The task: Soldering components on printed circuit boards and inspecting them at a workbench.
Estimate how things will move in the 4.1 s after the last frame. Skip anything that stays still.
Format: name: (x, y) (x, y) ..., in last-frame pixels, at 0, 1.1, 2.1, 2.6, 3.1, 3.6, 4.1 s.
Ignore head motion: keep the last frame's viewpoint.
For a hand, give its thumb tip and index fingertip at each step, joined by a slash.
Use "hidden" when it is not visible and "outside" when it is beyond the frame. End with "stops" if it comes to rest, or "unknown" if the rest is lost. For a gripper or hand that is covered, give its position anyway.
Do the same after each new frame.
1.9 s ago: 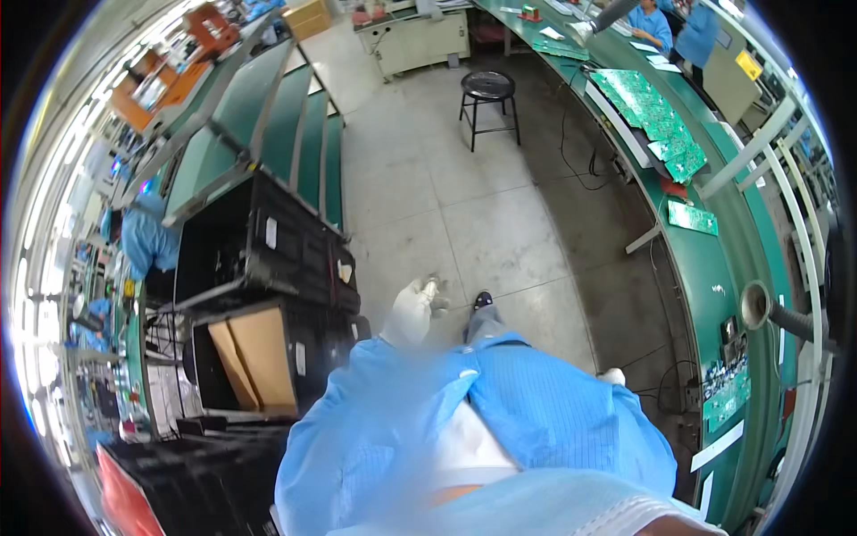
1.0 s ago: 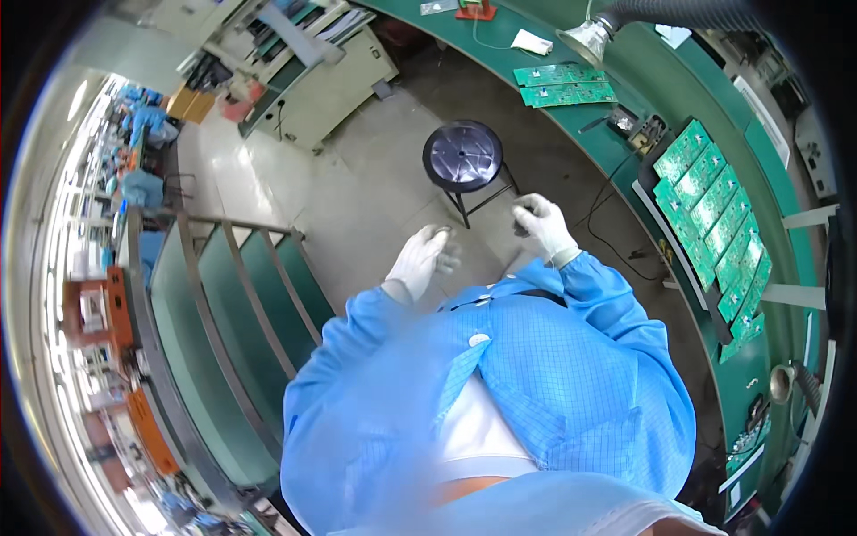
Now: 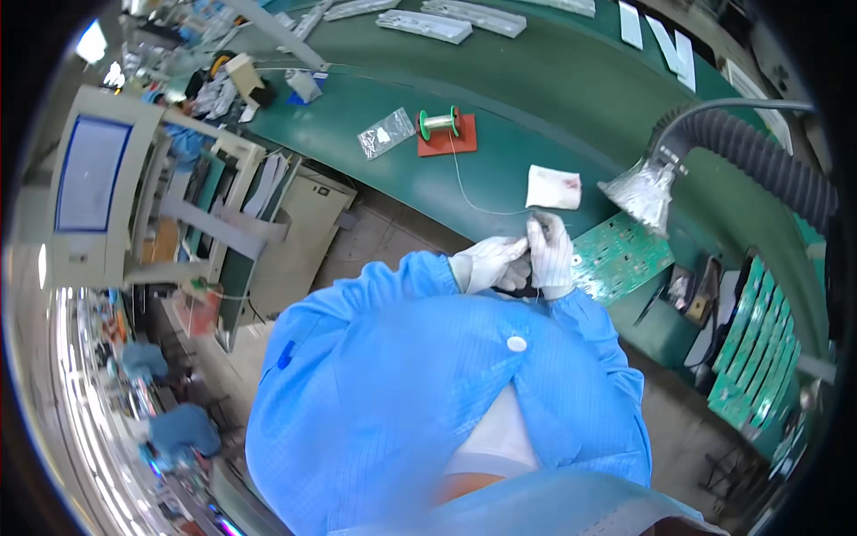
left hand: (525, 246)/(531, 255) (464, 291)/(460, 278) (446, 320)/(441, 310) (443, 314)/(440, 305) (443, 315)/(440, 305) (437, 309)/(431, 300) (462, 310)/(461, 300)
right hand: (531, 222)/(536, 215) (550, 130)/(556, 129) (455, 322)/(459, 316) (537, 262)/(544, 261) (534, 247)/(549, 247) (553, 240)/(556, 241) (543, 245)/(541, 241)

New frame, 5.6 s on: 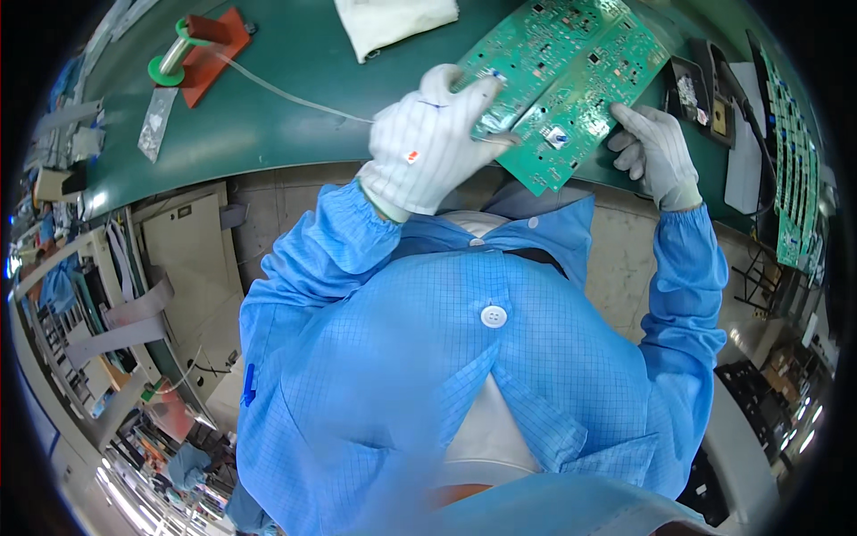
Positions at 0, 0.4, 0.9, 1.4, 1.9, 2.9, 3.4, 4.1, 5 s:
long green and cream circuit board: (587, 105) (599, 121) (624, 162) (517, 145) (502, 150) (498, 119) (581, 158) (556, 143) (595, 127)
long green and cream circuit board: (529, 56) (522, 43) (502, 29) (502, 29) (502, 29) (502, 29) (502, 29) (498, 31) (430, 87)
thin silver solder wire: (301, 100) (282, 113) (250, 92) (251, 117) (270, 103) (248, 86) (256, 98) (221, 88) (198, 82)
left hand: (505, 144)/(492, 91) (470, 110)/(458, 71) (380, 89)/(391, 85) (350, 109)/(363, 115) (368, 112)/(361, 103) (294, 91)/(327, 85) (380, 97)/(364, 104) (398, 14)/outside (268, 92)/(258, 79)
right hand: (615, 106)/(615, 127) (626, 113)/(618, 125) (667, 229)/(690, 237) (593, 181)/(603, 181) (564, 175)/(572, 174) (677, 137)/(653, 133) (712, 209)/(689, 187) (681, 169)/(662, 164) (630, 86)/(619, 89)

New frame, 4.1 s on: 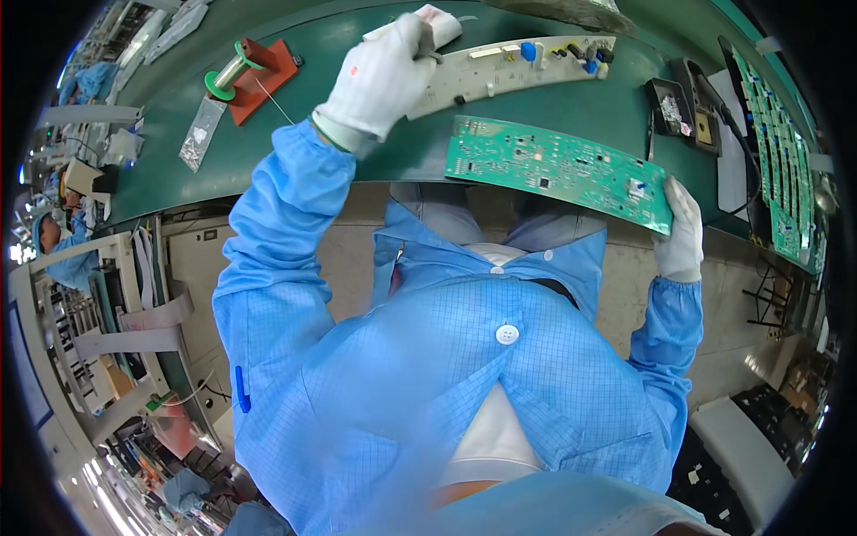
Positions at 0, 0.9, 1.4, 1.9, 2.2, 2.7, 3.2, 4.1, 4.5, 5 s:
long green and cream circuit board: (560, 167) (593, 150) (566, 122) (596, 138) (591, 148) (608, 133) (608, 139) (598, 124) stops
long green and cream circuit board: (506, 70) (456, 114) (417, 120) (357, 113) (371, 112) (386, 129) (387, 102) (414, 99) (517, 111) (532, 89)
thin silver solder wire: (277, 105) (253, 97) (279, 95) (240, 134) (247, 128) (245, 142) (254, 120) (282, 121) hidden hidden
left hand: (428, 57)/(418, 44) (320, 112)/(311, 101) (288, 136)/(272, 127) (258, 178)/(245, 168) (271, 169)/(261, 160) (304, 172)/(293, 162) (291, 162)/(296, 158) (322, 139)/(308, 140) (440, 148)/(428, 153) (480, 140)/(444, 113)
right hand: (672, 180)/(655, 179) (619, 111)/(612, 117) (628, 116)/(624, 120) (678, 225)/(688, 219) (664, 236)/(678, 228) (672, 240)/(681, 227) (621, 222)/(609, 215) (712, 247)/(717, 245) (711, 276)/(708, 266) (754, 307)/(751, 303)

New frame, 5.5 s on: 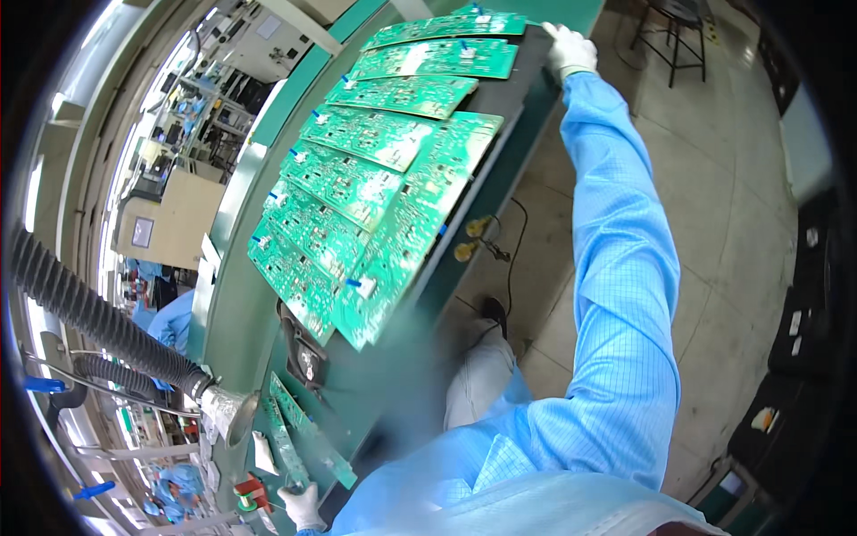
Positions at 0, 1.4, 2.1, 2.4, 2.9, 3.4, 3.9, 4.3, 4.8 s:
long green and cream circuit board: (311, 429) (311, 429) (303, 413) (296, 432) (292, 446) (269, 461) outside (249, 522) (258, 524)
long green and cream circuit board: (285, 445) (294, 448) (294, 448) (294, 448) (294, 448) (275, 469) outside (256, 533) (257, 532)
long green and cream circuit board: (493, 13) (323, 449) outside (296, 509) (299, 506) outside outside outside outside
thin silver solder wire: hidden (277, 524) (279, 523) (281, 522) (279, 520) outside outside outside outside
left hand: (311, 485)/(289, 487) (308, 511)/(296, 506) outside (301, 521)/(296, 507) (299, 515)/(295, 498) outside/(289, 528) outside outside outside
right hand: (553, 45)/(546, 26) (360, 496)/(364, 481) (334, 450)/(310, 424) (360, 485)/(317, 467) (324, 479)/(305, 481) (265, 494)/(252, 486) outside outside (278, 519)/(249, 512)

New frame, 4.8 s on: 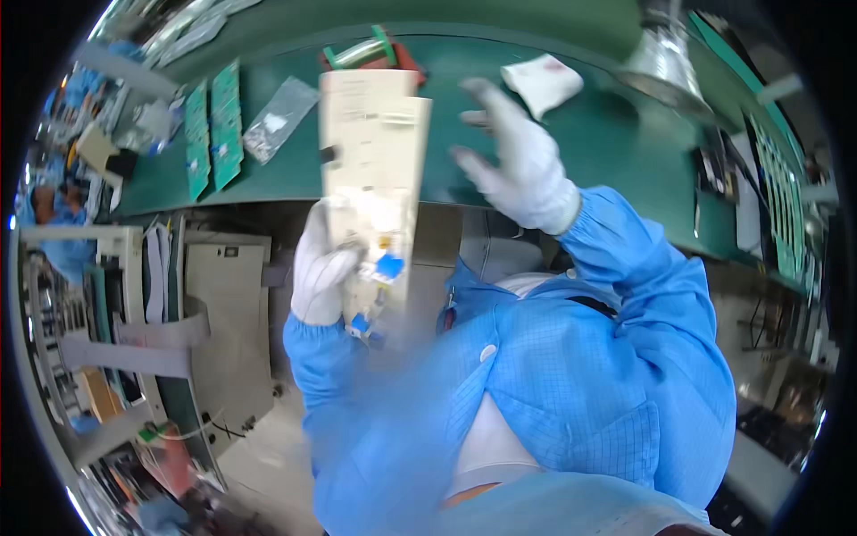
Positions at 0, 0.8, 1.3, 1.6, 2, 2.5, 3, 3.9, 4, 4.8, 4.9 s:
long green and cream circuit board: (372, 194) (603, 198) (630, 185) stops
black-handled soldering iron: (741, 167) (741, 167) (741, 167) (741, 167) (749, 182) (703, 193) (667, 194) stops
thin silver solder wire: (375, 208) (485, 127) (497, 152) (487, 146) (506, 138) (514, 150) (496, 152) (502, 150) (507, 149) (521, 148) (520, 149)
left hand: (355, 241)/(352, 197) (535, 186)/(513, 176) (595, 189)/(573, 168) (601, 175)/(569, 145) (570, 161)/(578, 144) (606, 171)/(609, 160) (605, 168)/(605, 163) (610, 165)/(610, 161) (610, 167)/(614, 160) stops
right hand: (459, 155)/(469, 85) (691, 217)/(695, 196) (721, 202)/(723, 191) (758, 202)/(752, 196) (754, 205)/(754, 202) (703, 210)/(710, 197) (668, 205)/(678, 195) (663, 212)/(676, 198) stops

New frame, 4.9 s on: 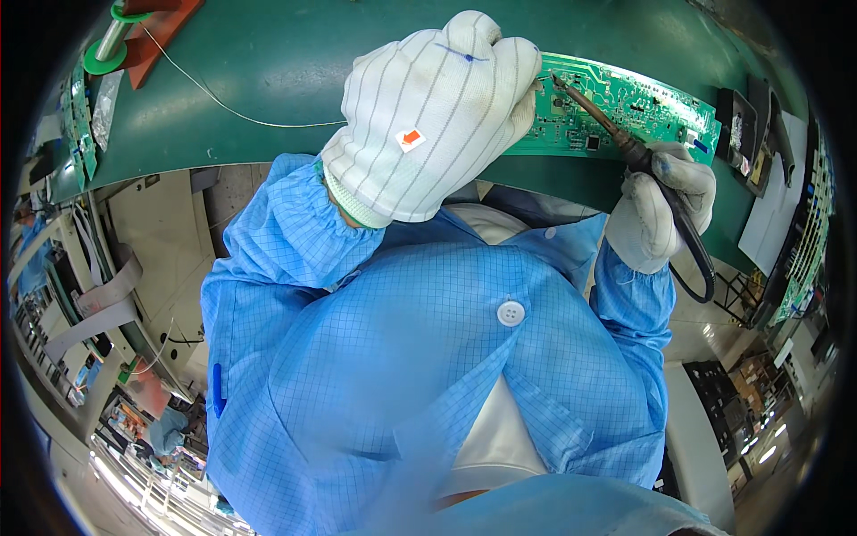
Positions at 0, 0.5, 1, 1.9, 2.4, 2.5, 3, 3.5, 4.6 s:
long green and cream circuit board: (589, 107) (589, 109) (578, 169) (600, 167) (583, 175) (579, 181) (570, 183) stops
black-handled soldering iron: (637, 155) (650, 167) (673, 157) (716, 296) (694, 254) (680, 252) (648, 276) (637, 274) (627, 267)
thin silver solder wire: (230, 111) (193, 119) (239, 129) (273, 121) (271, 122) (269, 137) (285, 147) (293, 151) (297, 144)
left hand: (514, 85)/(516, 74) (480, 59)/(443, 50) (506, 220)/(474, 202) (531, 259)/(595, 184) (551, 257)/(581, 184) (544, 234)/(567, 177) (526, 214)/(550, 173) (516, 209)/(543, 174) (504, 231)/(524, 193)
right hand: (627, 178)/(660, 167) (639, 179)/(668, 170) (636, 127)/(665, 133) (706, 243)/(726, 229) (691, 221)/(696, 196) (683, 219)/(686, 195) (664, 240)/(668, 211) (653, 239)/(660, 208) (639, 240)/(649, 213)

